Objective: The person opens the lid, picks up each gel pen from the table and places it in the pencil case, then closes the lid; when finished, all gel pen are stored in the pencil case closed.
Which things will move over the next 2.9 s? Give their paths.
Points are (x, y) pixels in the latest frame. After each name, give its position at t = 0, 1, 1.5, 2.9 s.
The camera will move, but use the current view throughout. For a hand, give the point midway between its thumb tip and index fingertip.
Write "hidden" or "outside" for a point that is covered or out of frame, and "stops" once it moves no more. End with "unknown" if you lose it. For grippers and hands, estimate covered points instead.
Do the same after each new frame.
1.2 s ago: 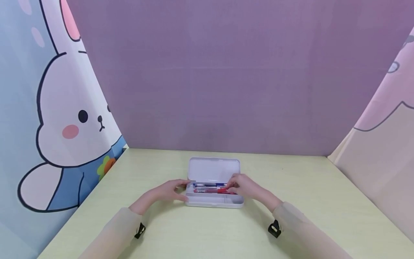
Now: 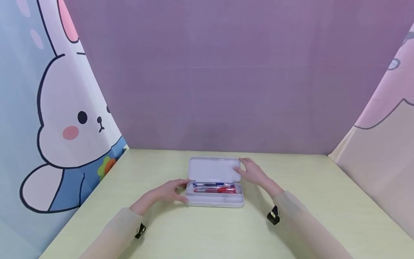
translucent white pencil case: (215, 186) (215, 190) (215, 191) (227, 189)
left hand: (188, 191) (190, 188) (191, 189) (203, 187)
right hand: (236, 162) (241, 179) (236, 190) (247, 188)

